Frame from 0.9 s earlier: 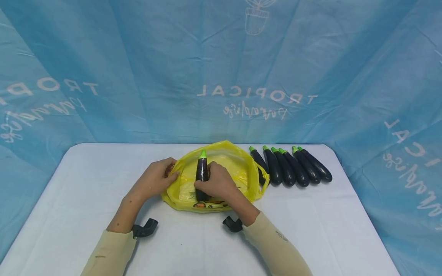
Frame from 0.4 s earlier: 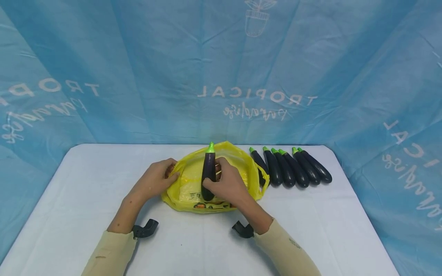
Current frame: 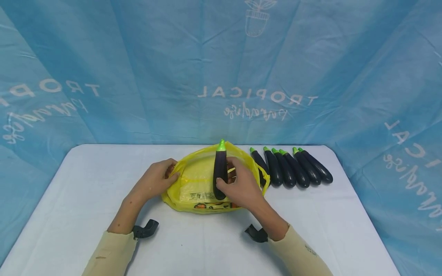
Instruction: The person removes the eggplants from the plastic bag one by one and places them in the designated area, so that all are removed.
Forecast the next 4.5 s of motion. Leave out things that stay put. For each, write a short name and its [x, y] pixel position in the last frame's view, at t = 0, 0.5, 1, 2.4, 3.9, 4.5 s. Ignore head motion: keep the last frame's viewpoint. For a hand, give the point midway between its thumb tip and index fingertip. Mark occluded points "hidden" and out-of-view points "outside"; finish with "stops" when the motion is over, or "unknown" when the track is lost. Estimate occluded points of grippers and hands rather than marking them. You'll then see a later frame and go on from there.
dark purple eggplant with green stem: [220, 171] [243, 169] [276, 162] [318, 150] [323, 160] [323, 162]
right hand: [215, 169] [239, 168] [273, 161] [316, 149] [327, 160] [326, 160]

